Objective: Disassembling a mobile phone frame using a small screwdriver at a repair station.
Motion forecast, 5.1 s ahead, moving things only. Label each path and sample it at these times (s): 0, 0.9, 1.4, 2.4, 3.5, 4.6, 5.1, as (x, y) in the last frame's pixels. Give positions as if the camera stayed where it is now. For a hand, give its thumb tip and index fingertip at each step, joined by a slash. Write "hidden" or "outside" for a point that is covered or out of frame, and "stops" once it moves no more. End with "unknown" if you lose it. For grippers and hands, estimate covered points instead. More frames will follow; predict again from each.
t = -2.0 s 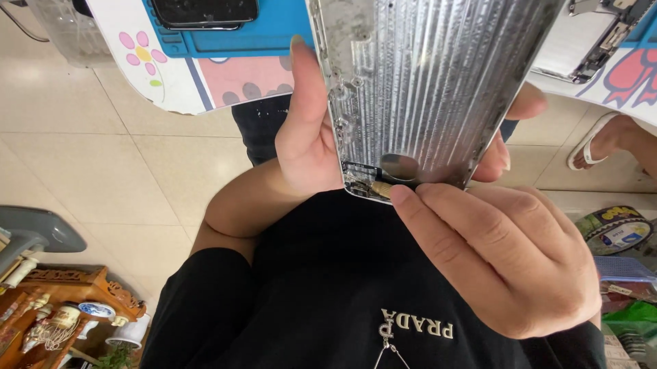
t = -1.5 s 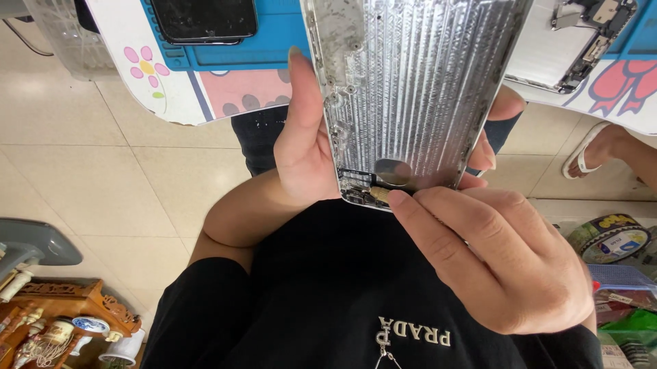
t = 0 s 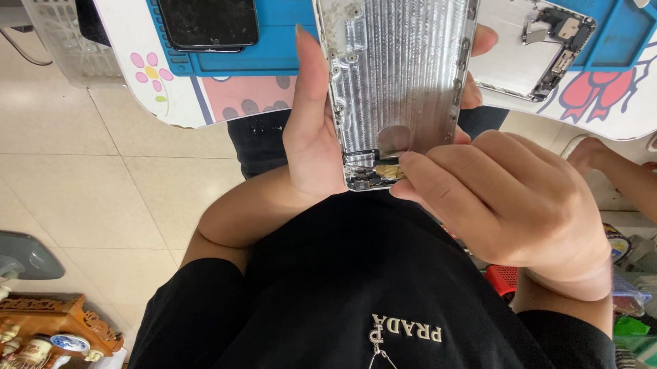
silver ribbed phone housing: (395, 70) (382, 71) (385, 71) (361, 60) (369, 53) (369, 64) (384, 70)
small brass screwdriver: (392, 171) (379, 166) (379, 165) (480, 140) hidden (545, 83) (374, 183)
left hand: (290, 31)/(438, 12) (274, 24)/outside (279, 27)/outside (268, 24)/outside (287, 39)/(406, 12) (293, 47)/(416, 15) (301, 53)/(420, 42)
right hand: (412, 185)/(416, 155) (390, 190)/(394, 155) (413, 176)/(398, 154) (500, 153)/(523, 133) outside (491, 79)/(517, 41) (381, 173)/(367, 145)

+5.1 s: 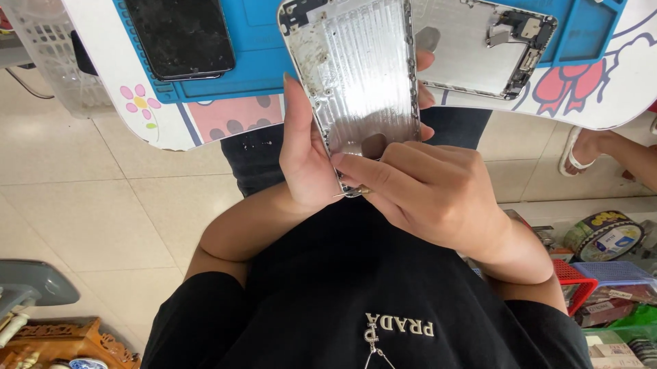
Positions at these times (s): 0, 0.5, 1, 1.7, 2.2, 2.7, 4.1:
silver ribbed phone housing: (354, 87) (359, 90) (366, 91) (363, 86) (375, 94) (390, 95) (405, 145)
small brass screwdriver: (354, 193) (369, 174) (360, 178) (384, 153) (451, 109) (390, 170) (497, 72)
small phone camera module: hidden hidden hidden (355, 183) (343, 190) (345, 190) (333, 206)
left hand: (275, 78)/(386, 59) (282, 75)/(386, 59) (294, 75)/(393, 57) (293, 62)/(390, 59) (302, 62)/(395, 50) (326, 62)/(410, 78) (372, 89)/(439, 125)
right hand: (361, 182)/(343, 158) (365, 175)/(361, 161) (359, 178)/(354, 160) (365, 159)/(374, 146) (409, 116)/(432, 91) (360, 170)/(365, 142) (445, 84)/(468, 44)

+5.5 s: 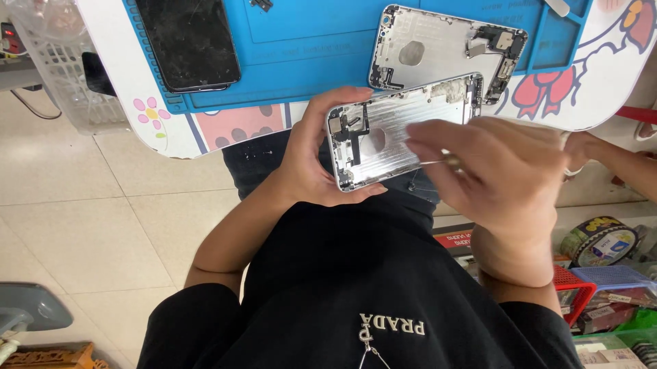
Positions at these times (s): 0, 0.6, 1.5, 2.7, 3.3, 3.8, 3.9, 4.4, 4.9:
silver ribbed phone housing: (402, 133) (375, 166) (392, 142) (325, 128) (326, 118) (331, 121) (331, 121) (335, 118) (338, 114)
small brass screwdriver: (454, 162) (373, 146) hidden (422, 122) (408, 116) (394, 102) (393, 102) (394, 101) (411, 116)
small phone camera module: (335, 124) (342, 131) (312, 107) (351, 71) (355, 71) (362, 78) (361, 74) (365, 73) (367, 70)
left hand: (379, 190)/(352, 97) (376, 199)/(366, 104) (351, 184)/(339, 88) (266, 84)/(353, 59) (264, 85)/(358, 58) (267, 97)/(370, 54) (264, 97)/(369, 53) (275, 96)/(377, 50) (277, 98)/(375, 55)
right hand: (417, 134)/(419, 124) (374, 141)/(372, 126) (500, 10)/(516, 28) (411, 114)/(423, 98) (411, 118)/(418, 100) (407, 114)/(414, 100) (408, 111)/(412, 96) (413, 114)/(413, 100) (407, 114)/(410, 99)

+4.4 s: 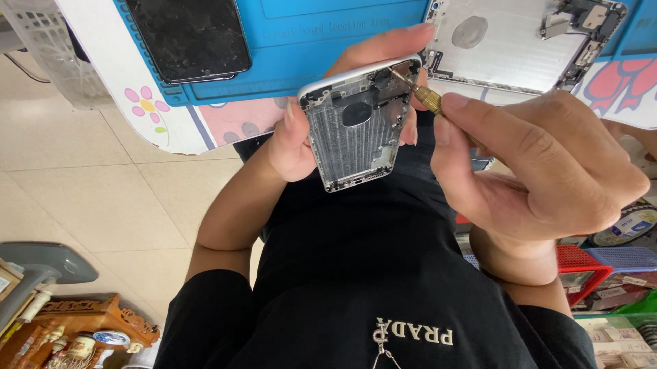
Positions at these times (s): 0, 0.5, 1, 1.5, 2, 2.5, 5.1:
small brass screwdriver: (435, 106) (456, 128) (467, 146) (459, 129) (449, 111) (439, 91) hidden
small phone camera module: (401, 71) (404, 66) (409, 70) (396, 66) (398, 52) (395, 52) (387, 37)
left hand: (280, 111)/(416, 31) (284, 111)/(413, 37) (298, 134)/(414, 44) (305, 129)/(399, 34) (297, 114)/(396, 28) (284, 107)/(393, 20) (257, 74)/outside
right hand: (457, 124)/(462, 108) (450, 123)/(458, 107) (452, 127)/(459, 107) (426, 119)/(427, 77) (456, 123)/(432, 76) (462, 133)/(456, 62) unknown

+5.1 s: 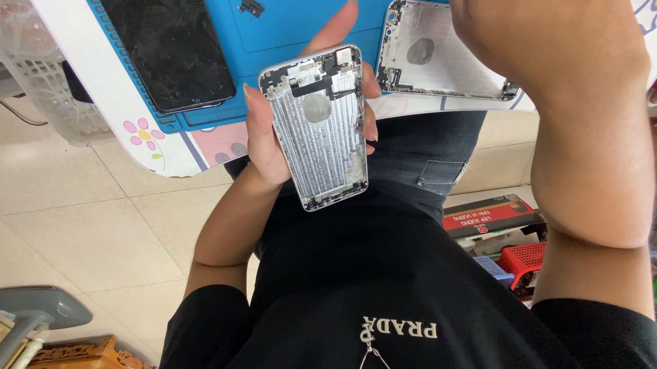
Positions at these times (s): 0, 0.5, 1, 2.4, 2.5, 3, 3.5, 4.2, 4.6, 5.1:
silver ribbed phone housing: (320, 131) (317, 130) (321, 131) (330, 125) (330, 126) (328, 125) (329, 135) (370, 194) (389, 179) (388, 176)
small brass screwdriver: hidden hidden (375, 79) (381, 79) (382, 75) (385, 64) (431, 83) hidden hidden hidden
small phone camera module: (344, 56) (342, 57) hidden hidden hidden hidden (343, 63) (380, 127) (390, 101) (368, 100)
left hand: (234, 94)/(343, 10) (231, 93)/(341, 10) (239, 100)/(348, 19) (253, 100)/(351, 30) (252, 97)/(350, 31) (250, 95)/(347, 32) (254, 109)/(346, 30) (306, 151)/(365, 112) (373, 148)/(364, 86) (362, 107)/(366, 85)

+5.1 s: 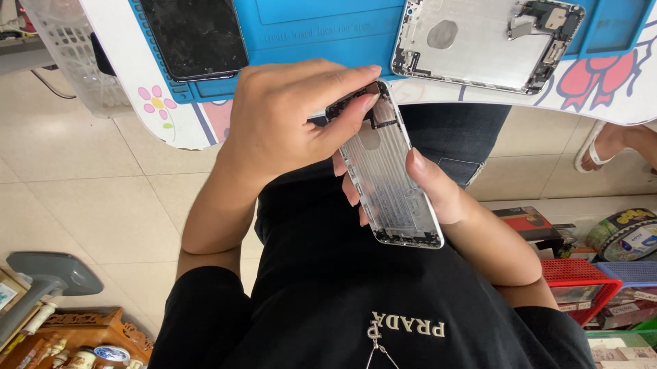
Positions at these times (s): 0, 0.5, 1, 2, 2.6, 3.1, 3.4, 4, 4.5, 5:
silver ribbed phone housing: (388, 169) (392, 163) (397, 166) (395, 151) (395, 151) (394, 152) (394, 153) (414, 147) (421, 143) (412, 161)
small phone camera module: (372, 89) hidden hidden (355, 90) (355, 102) (351, 82) (354, 16) hidden hidden hidden
left hand: (366, 97)/(371, 72) (366, 97)/(370, 66) (369, 113)/(374, 93) (350, 100)/(353, 73) (343, 99)/(346, 91) (342, 93)/(337, 79) (337, 24)/(327, 19) outside outside (351, 106)/(379, 56)
right hand: (419, 153)/(345, 152) (420, 142)/(344, 147) (431, 139)/(345, 158) (439, 125)/(342, 134) (442, 124)/(345, 130) (448, 131)/(346, 147) (453, 128)/(338, 131) (483, 122)/(360, 112) (490, 122)/(369, 119) (462, 156)/(353, 150)

